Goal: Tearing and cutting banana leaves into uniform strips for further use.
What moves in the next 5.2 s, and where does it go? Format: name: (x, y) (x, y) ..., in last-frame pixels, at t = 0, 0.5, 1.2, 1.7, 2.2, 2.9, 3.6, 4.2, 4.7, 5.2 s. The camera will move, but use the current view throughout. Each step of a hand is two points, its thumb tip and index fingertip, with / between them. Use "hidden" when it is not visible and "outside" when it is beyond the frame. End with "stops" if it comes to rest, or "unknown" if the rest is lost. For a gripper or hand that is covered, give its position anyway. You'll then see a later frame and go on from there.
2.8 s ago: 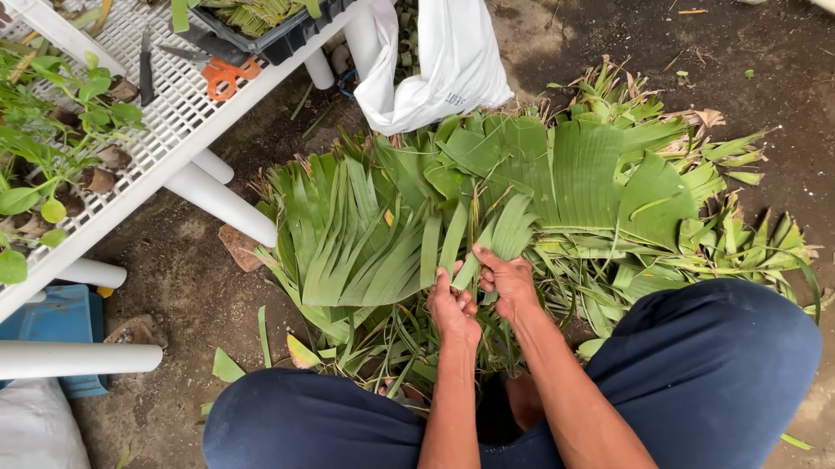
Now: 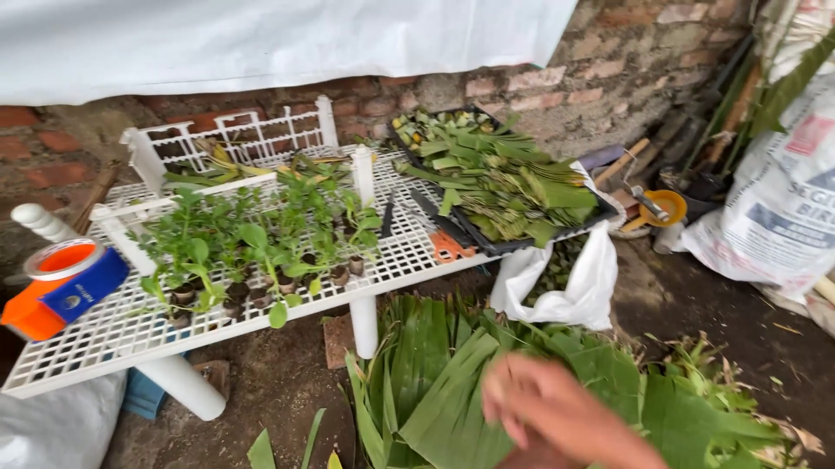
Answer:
black-handled knife: (388, 215) (403, 200) (622, 329) outside (686, 450) (661, 451) (652, 453) (650, 438) (649, 411) (650, 405)
bundle of banana leaf strips: hidden hidden (541, 317) (587, 359) (572, 372) (528, 355) (530, 354) stops
right hand: (490, 381)/(489, 404) (398, 216)/(411, 222) (603, 362)/(593, 334) outside (621, 451)/(604, 451) (560, 409)/(608, 434) (620, 448)/(595, 435) (599, 419)/(599, 408) (570, 401)/(596, 389) (578, 401)/(599, 381)

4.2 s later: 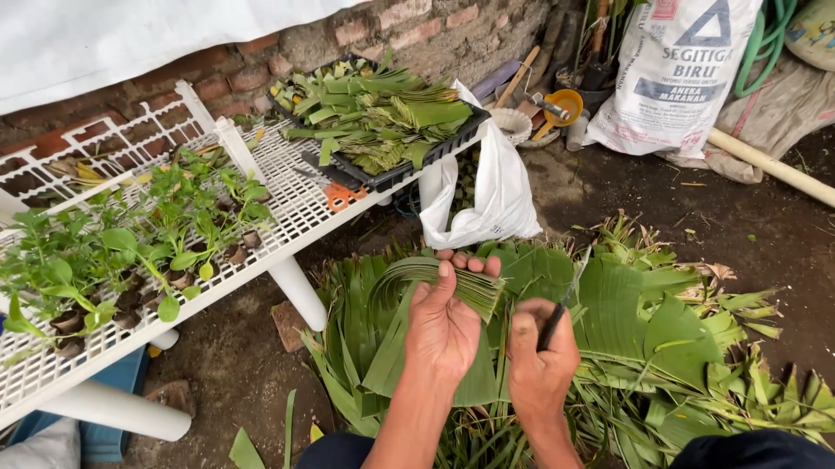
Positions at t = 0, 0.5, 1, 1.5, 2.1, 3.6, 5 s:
black-handled knife: (557, 317) (549, 293) (548, 287) (537, 325) (522, 334) (529, 315) (499, 320)
right hand: (519, 319)/(520, 311) (490, 313)/(511, 293) (495, 309)/(512, 285) (504, 341)/(494, 337) (494, 346)/(486, 343) (478, 343)/(513, 299) (489, 340)/(477, 331)

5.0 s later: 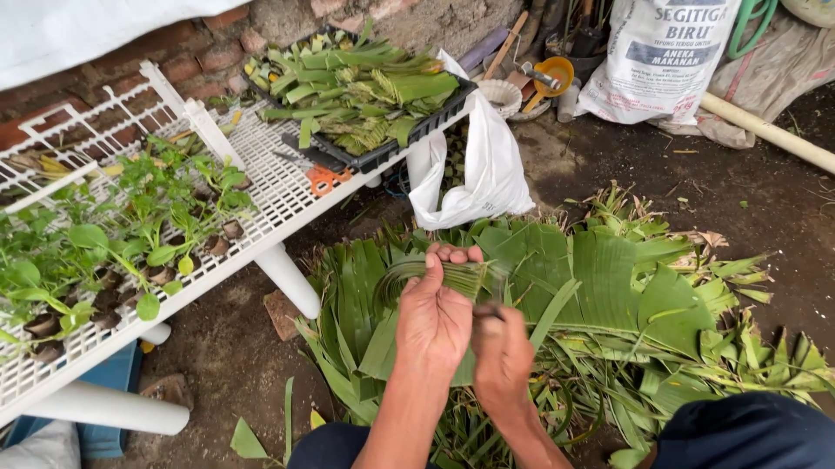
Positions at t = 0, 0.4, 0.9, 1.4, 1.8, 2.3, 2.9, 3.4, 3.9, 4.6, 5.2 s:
black-handled knife: (493, 300) (501, 294) (485, 293) (490, 288) (487, 289) (509, 305) (484, 281) (514, 305) (464, 273) (524, 266) (544, 265)
bundle of banana leaf strips: (437, 275) (434, 273) (433, 266) (436, 267) (435, 271) (434, 276) (429, 265) (425, 275) (414, 265) (438, 251) (452, 250)
left hand: (432, 257)/(437, 247) (434, 257)/(438, 249) (436, 258)/(441, 248) (438, 258)/(440, 249) (436, 259)/(442, 250) (431, 257)/(438, 249) (435, 257)/(440, 246) (418, 254)/(427, 245) (409, 253)/(419, 246) (449, 252)/(450, 234) (491, 272)/(487, 242)
right hand: (484, 320)/(471, 311) (487, 319)/(476, 315) (487, 327)/(479, 323) (491, 329)/(481, 327) (490, 328)/(482, 328) (485, 327)/(477, 329) (488, 322)/(478, 308) (483, 321)/(471, 315) (482, 315)/(470, 309) (528, 282)/(503, 304) (524, 294)/(515, 301)

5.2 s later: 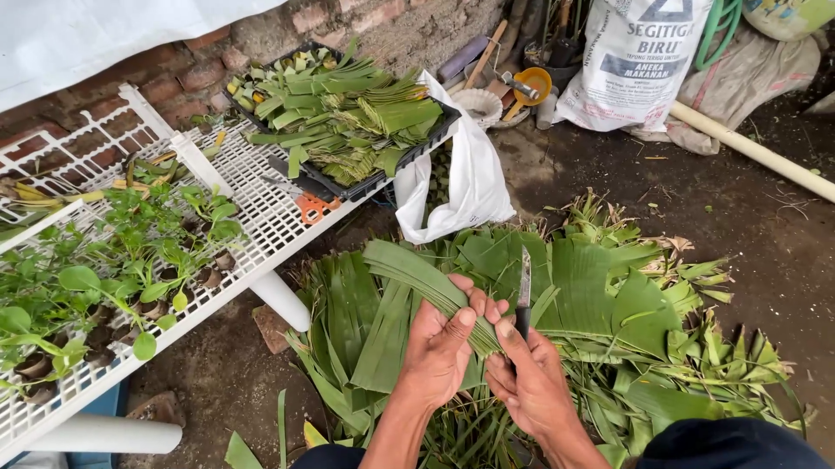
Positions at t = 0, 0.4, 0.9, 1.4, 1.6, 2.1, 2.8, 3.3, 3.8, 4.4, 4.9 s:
black-handled knife: (523, 300) (516, 286) (513, 334) (503, 327) (511, 330) (475, 312) (478, 309) (489, 308) (524, 308) (487, 333) (468, 349)
bundle of banana leaf strips: (437, 289) (439, 299) (424, 290) (426, 291) (426, 288) (425, 292) (425, 279) (431, 287) (435, 288) (413, 293) (415, 309)
left hand: (473, 317)/(469, 285) (439, 299)/(444, 278) (411, 283)/(419, 268) (412, 285)/(420, 270) (411, 282)/(420, 268) (413, 284)/(421, 270) (416, 281)/(422, 266) (422, 287)/(426, 273) (465, 311)/(467, 284) (421, 290)/(430, 287) (397, 293)/(410, 294)
right hand: (505, 328)/(497, 333) (508, 314)/(493, 319) (487, 352)/(477, 341) (493, 345)/(480, 342) (492, 346)/(481, 341) (484, 347)/(475, 341) (486, 353)/(477, 343) (496, 344)/(484, 345) (507, 331)/(499, 348) (462, 355)/(467, 367) (472, 368)/(456, 360)

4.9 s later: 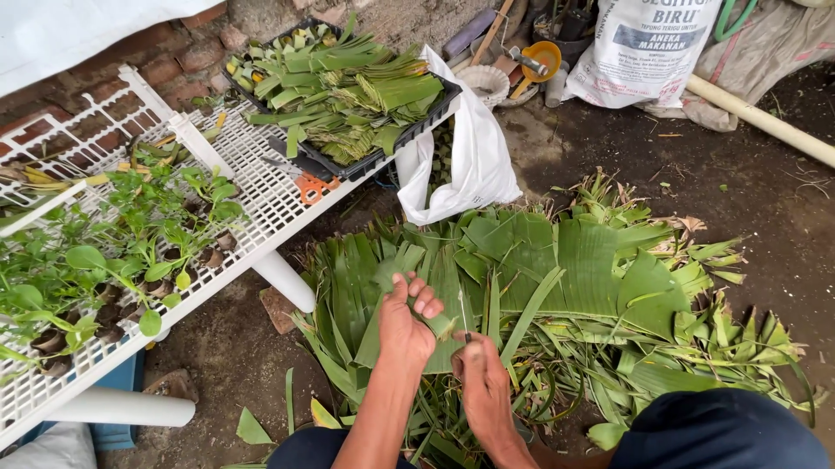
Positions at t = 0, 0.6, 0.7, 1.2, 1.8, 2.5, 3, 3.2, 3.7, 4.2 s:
black-handled knife: (466, 328) (461, 312) (476, 313) (446, 317) (453, 337) (540, 292) (542, 293) (586, 287) (554, 329) (545, 311)
bundle of banana leaf strips: (412, 289) (406, 286) (405, 282) (402, 291) (405, 296) (485, 275) (515, 317) (535, 309) (503, 282) (498, 284)
left hand: (394, 273)/(408, 275) (378, 262)/(389, 260) (376, 260)/(387, 259) (380, 268)/(388, 265) (387, 274)/(395, 268) (497, 339)/(502, 323) (500, 355)/(490, 345) (504, 349)/(509, 338) (501, 297)/(512, 301) (498, 307)/(507, 307)
right hand: (469, 347)/(454, 339) (458, 336)/(449, 335) (463, 337)/(455, 335) (451, 344)/(445, 341) (464, 360)/(458, 341) (505, 311)/(523, 319) (512, 312)/(517, 306) (569, 275)/(569, 278) (567, 311)/(530, 331) (553, 310)/(527, 309)

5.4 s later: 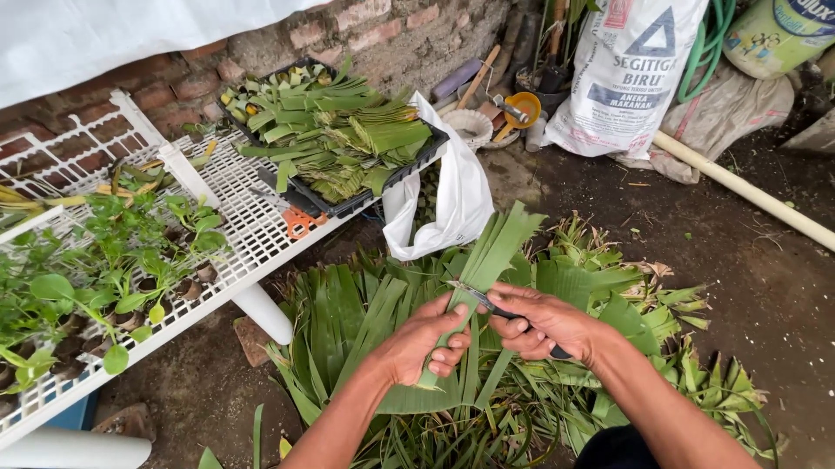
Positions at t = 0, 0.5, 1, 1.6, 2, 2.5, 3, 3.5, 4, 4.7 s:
black-handled knife: (498, 310) (502, 298) (500, 302) (487, 308) (493, 286) (497, 296) (501, 281) (496, 320) stops
bundle of banana leaf strips: (480, 276) (456, 277) (459, 275) (462, 275) (457, 260) (478, 261) (476, 264) (449, 296) (464, 300) (479, 283)
left hand: (466, 308)/(477, 307) (454, 289)/(460, 283) (451, 297)/(449, 281) (456, 304)/(460, 296) (455, 312)/(442, 297) (460, 330)/(448, 316) (470, 316)/(456, 308) (453, 297)/(460, 307) (463, 310)/(467, 315) (468, 306)/(467, 311)
right hand: (497, 302)/(486, 305) (502, 282)/(474, 269) (500, 288)/(472, 270) (486, 295)/(463, 274) (482, 280)/(464, 290) (459, 293)/(486, 306) (483, 277)/(479, 301) (496, 305)/(465, 294) (497, 310)/(472, 292) (498, 303)/(476, 284)

